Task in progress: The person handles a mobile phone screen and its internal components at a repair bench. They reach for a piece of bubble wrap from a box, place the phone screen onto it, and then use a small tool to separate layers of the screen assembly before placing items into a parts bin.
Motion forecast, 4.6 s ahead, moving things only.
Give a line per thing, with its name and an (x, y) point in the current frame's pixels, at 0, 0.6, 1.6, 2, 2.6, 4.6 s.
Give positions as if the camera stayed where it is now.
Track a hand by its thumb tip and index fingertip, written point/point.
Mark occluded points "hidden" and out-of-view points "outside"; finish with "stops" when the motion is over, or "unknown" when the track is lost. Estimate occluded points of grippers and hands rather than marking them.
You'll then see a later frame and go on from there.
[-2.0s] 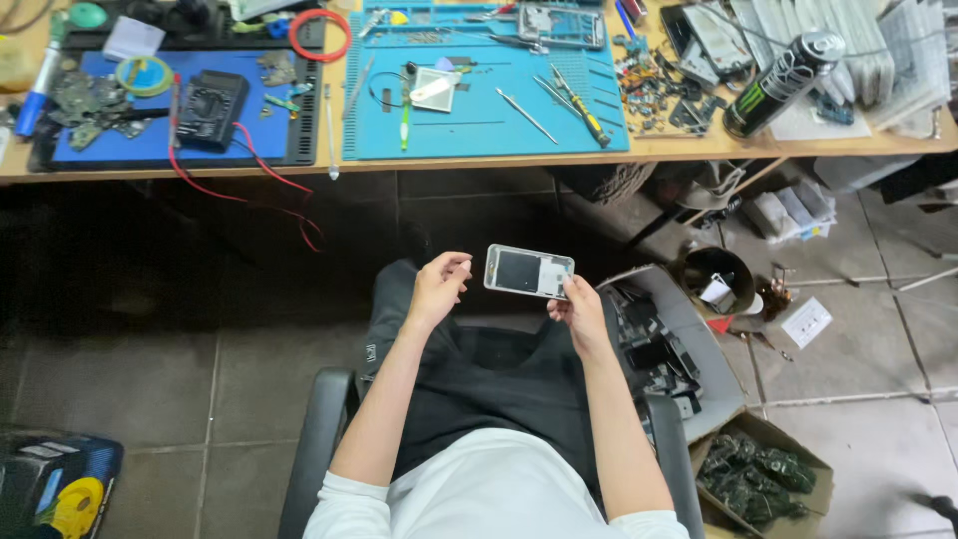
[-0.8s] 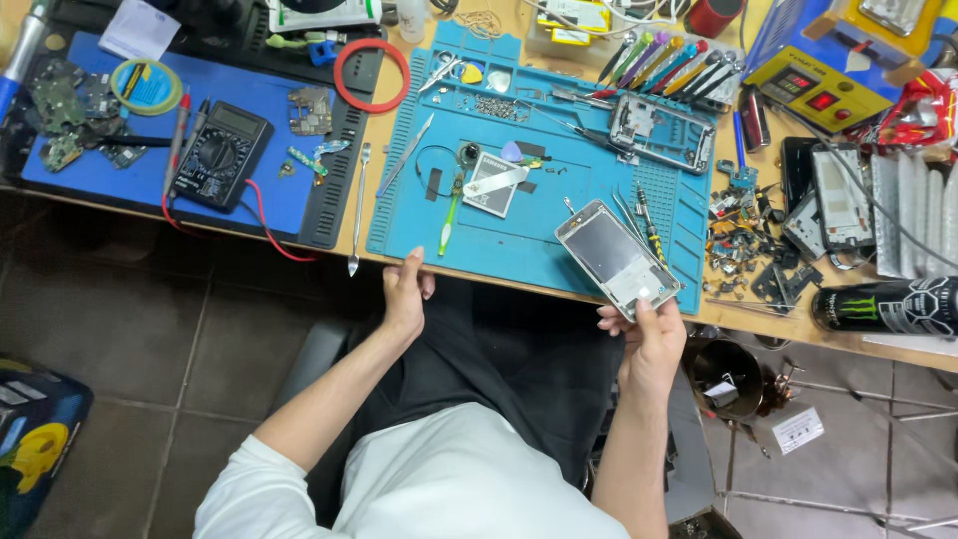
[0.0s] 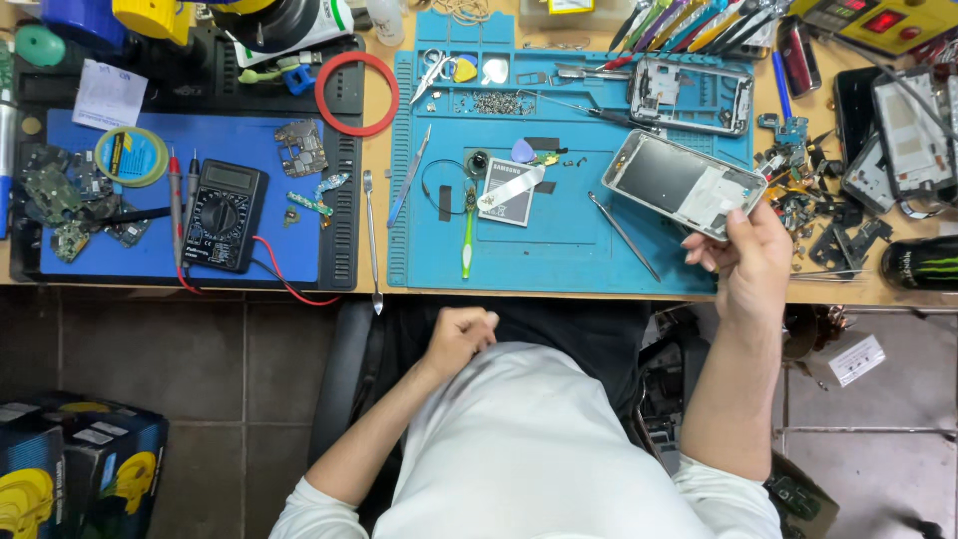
silver phone frame with grey plate: (684, 184) (664, 226) (583, 224) (588, 210) stops
Samsung phone battery: (507, 193) (507, 193) (529, 219) (494, 193) (475, 201) outside
flat metal pry blade: (510, 189) (510, 189) (543, 193) (573, 198) (555, 214) (555, 214)
left hand: (488, 326)/(491, 343) (510, 214)/(487, 163) (539, 217)/(529, 187) (500, 184)/(483, 165) (493, 206)/(472, 192) outside
right hand: (731, 210)/(719, 204) (715, 250)/(702, 248) (569, 187)/(570, 175) (591, 179)/(593, 187) (515, 195)/(511, 186) (460, 254)/(463, 259)

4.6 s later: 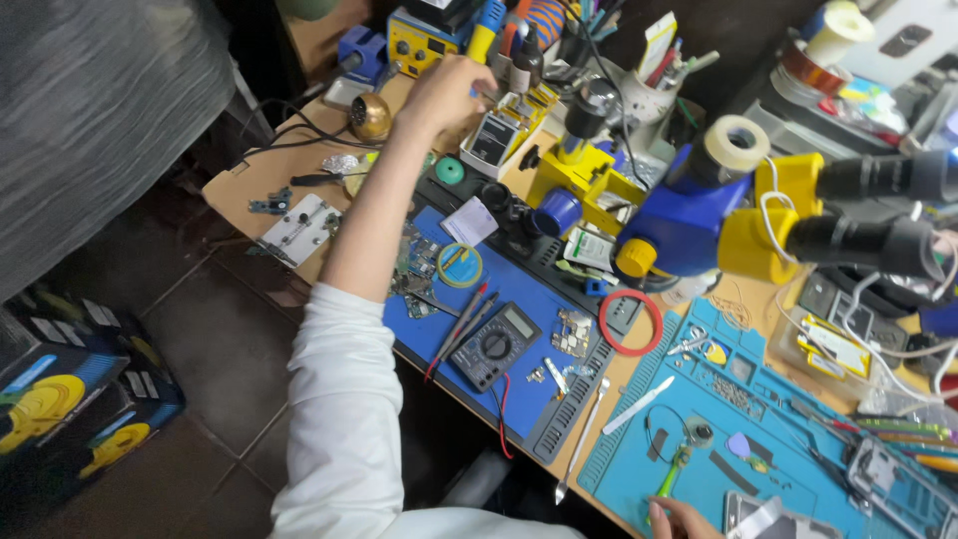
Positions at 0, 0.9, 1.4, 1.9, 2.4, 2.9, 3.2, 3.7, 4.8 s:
small round black and metal part: (699, 433) (698, 439) (690, 427) (644, 329) (620, 324) stops
thin black looped cable: (663, 419) (663, 419) (663, 419) (663, 419) (670, 430) (673, 375) (650, 326) hidden hidden
left hand: (483, 111)/(494, 97) (696, 454)/(700, 438) (699, 444)/(700, 428) (661, 343)/(650, 332) (649, 473)/(652, 451) (684, 376)/(675, 373) (650, 320)/(642, 320) (667, 438)/(639, 433) outside
right hand: (648, 506)/(642, 509) outside outside outside outside outside outside outside outside

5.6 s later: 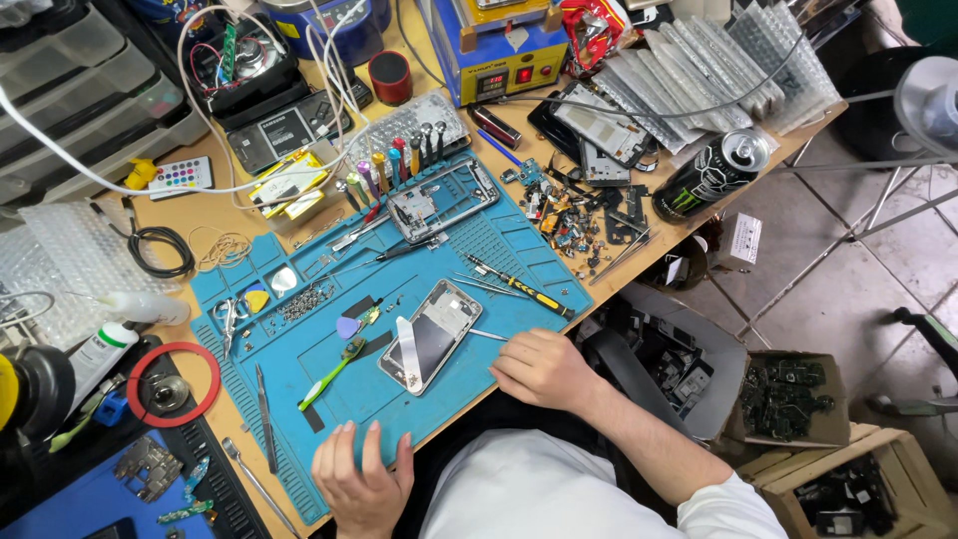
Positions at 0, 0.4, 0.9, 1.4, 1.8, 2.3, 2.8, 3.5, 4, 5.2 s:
piece of bubble wrap: hidden hidden hidden hidden hidden (239, 165) (369, 51) outside outside outside
left hand: (408, 434)/(374, 422) (401, 450)/(381, 432) (397, 437)/(379, 435) (392, 446)/(373, 442) (387, 446)/(370, 443) (398, 438)/(382, 434) (402, 435)/(384, 421) (407, 436)/(392, 419) (402, 436)/(387, 419) (399, 434)/(383, 418)
right hand: (492, 370)/(501, 370) (465, 372)/(474, 370) (129, 280)/(133, 286) outside/(10, 239) (15, 195)/(12, 194) (282, 118)/(252, 97) unknown

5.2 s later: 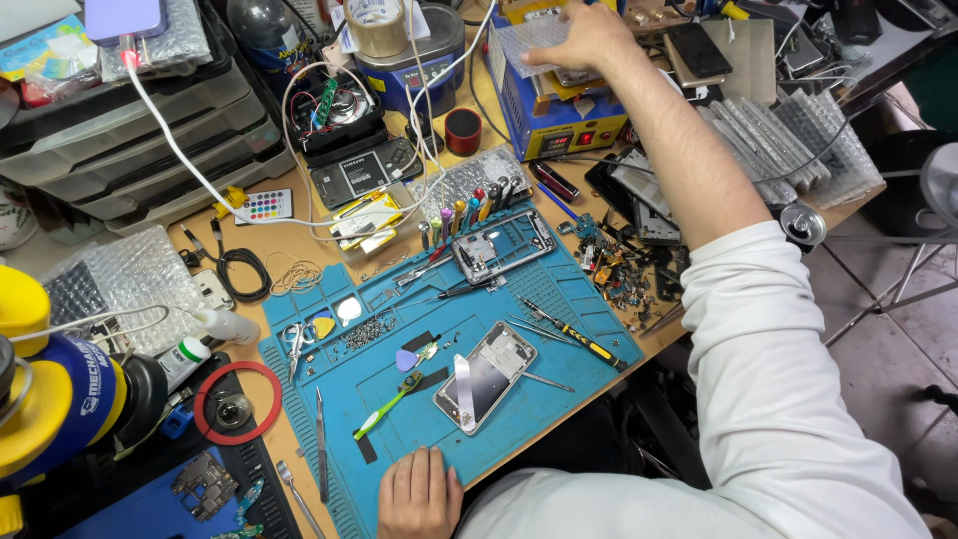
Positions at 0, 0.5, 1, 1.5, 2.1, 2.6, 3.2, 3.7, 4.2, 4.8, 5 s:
piece of bubble wrap: (533, 43) (528, 51) (529, 52) (552, 21) (577, 10) (581, 9) (579, 122) (422, 428) (434, 514) (377, 499) (398, 485)
silver phone frame with black interior: (575, 66) (568, 72) (570, 73) (596, 45) (605, 42) (613, 40) (556, 151) (446, 398) (423, 532) (389, 502) (407, 491)
phone screen panel with white back: hidden hidden hidden hidden hidden hidden (553, 139) (449, 385) (428, 519) (396, 497) (414, 487)
left hand: (453, 469)/(437, 451) (452, 471)/(437, 451) (455, 469)/(440, 450) (456, 470)/(440, 451) (457, 470)/(440, 450) (456, 469)/(440, 451) (451, 477)/(443, 470) (384, 491)/(404, 438) (440, 534)/(426, 473) (362, 500)/(370, 505) (381, 484)/(386, 489)
right hand: (524, 58)/(558, 12) (535, 66)/(561, 16) (553, 73)/(557, 58) (565, 28)/(572, 1) (600, 16)/(613, 25) (588, 21)/(602, 6) (589, 122)/(577, 98) (474, 397)/(449, 377) (440, 484)/(420, 431) (537, 370)/(535, 366) (495, 381)/(486, 385)

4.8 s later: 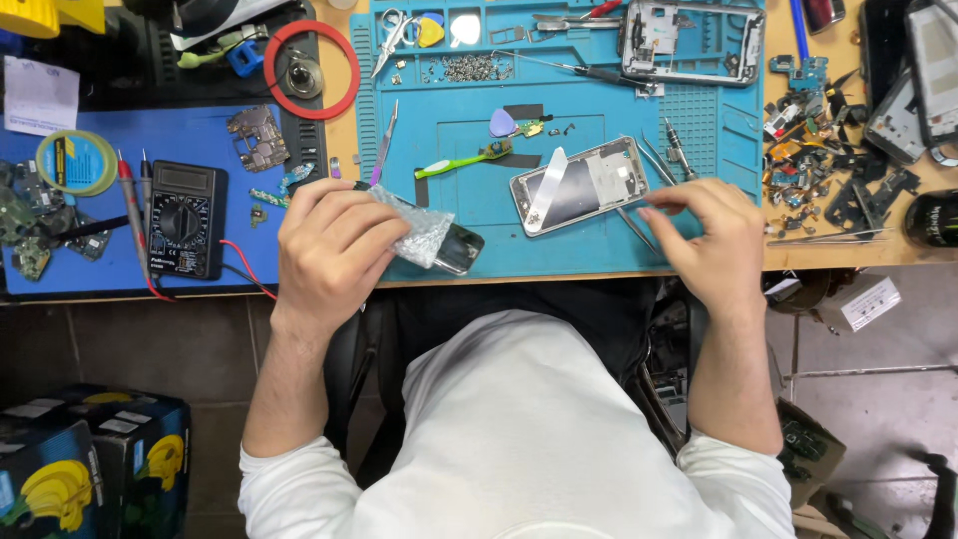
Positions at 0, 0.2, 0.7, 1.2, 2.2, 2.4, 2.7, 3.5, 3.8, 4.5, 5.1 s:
flat metal pry blade: (546, 189) (546, 189) (548, 204) (608, 258) (559, 279) (556, 277) (553, 268) (538, 282) (532, 267) (553, 260) (543, 232)
piece of bubble wrap: (415, 228) (442, 227) (478, 230) (463, 255) (472, 237) (473, 236) (471, 239) (473, 235) (476, 236) (474, 229) (467, 238)
silver phone frame with black interior: (427, 235) (449, 235) (482, 240) (455, 252) (476, 251) (476, 249) (473, 253) (479, 248) (485, 243) stops
phone screen panel with white back: (434, 237) (456, 240) (455, 251) (453, 261) (484, 263) (484, 262) (482, 265) (486, 258) (488, 251) (482, 241) (477, 232)
left hand: (400, 220)/(406, 229) (425, 214)/(427, 224) (463, 218)/(458, 223) (453, 258)/(454, 262) (470, 228)/(468, 242) (471, 229)/(468, 243) (468, 228)/(465, 244) (466, 229)/(469, 239) (467, 231)/(471, 234) (467, 245)/(482, 239) (461, 253)/(478, 247)
right hand: (639, 204)/(643, 197) (588, 187)/(577, 186) (561, 184)/(565, 188) (591, 254)/(604, 256) (547, 277)/(558, 278) (548, 276)/(556, 276) (545, 267)/(549, 262) (538, 285)/(535, 290) (548, 283)/(536, 292) (546, 253)/(549, 264) (543, 231)/(540, 237)

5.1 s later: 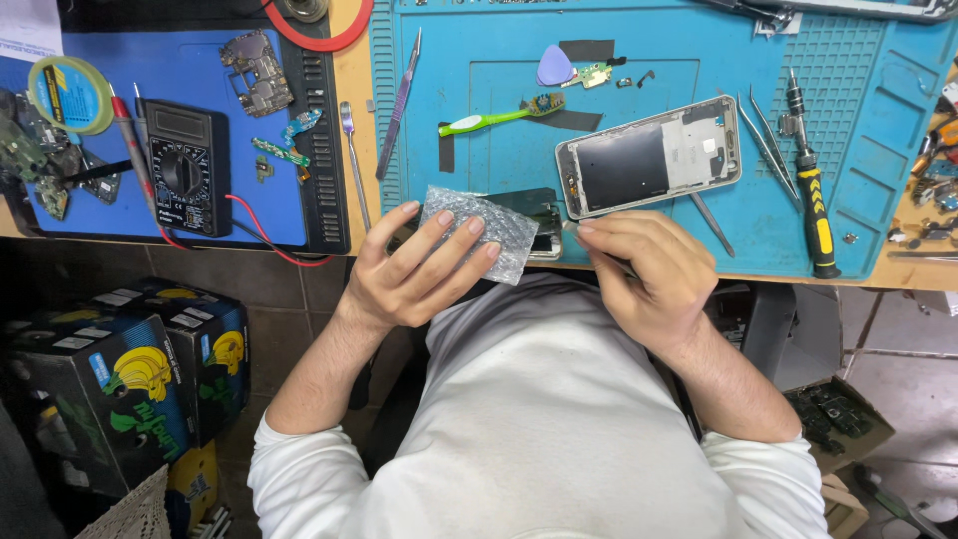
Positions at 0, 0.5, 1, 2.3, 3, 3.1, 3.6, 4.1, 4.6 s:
flat metal pry blade: (584, 232) (582, 183) (587, 186) (525, 213) (528, 222) (533, 214) (580, 289) (529, 230) (494, 301)
piece of bubble wrap: (486, 234) (501, 210) (463, 241) (374, 290) (339, 254) (342, 253) (416, 238) (444, 239) (421, 273)
silver phone frame with black interior: (501, 237) (504, 222) (451, 234) (365, 252) (376, 249) (377, 254) (419, 258) (441, 229) (445, 300)
phone screen panel with white back: (506, 207) (511, 170) (454, 125) (426, 67) stops
left hand: (477, 252)/(498, 245) (489, 233)/(506, 226) (461, 258)/(463, 268) (375, 314)/(382, 304) (334, 270)/(344, 272) (338, 265)/(344, 274) (402, 257)/(390, 241) (426, 242)/(404, 230) (421, 281)/(414, 285)
right hand: (585, 228)/(579, 238) (579, 175)/(581, 182) (561, 169)/(558, 175) (546, 214)/(540, 224) (541, 220)/(532, 216) (551, 215)/(542, 207) (597, 290)/(613, 285) (554, 238)/(552, 230) (524, 290)/(536, 305)

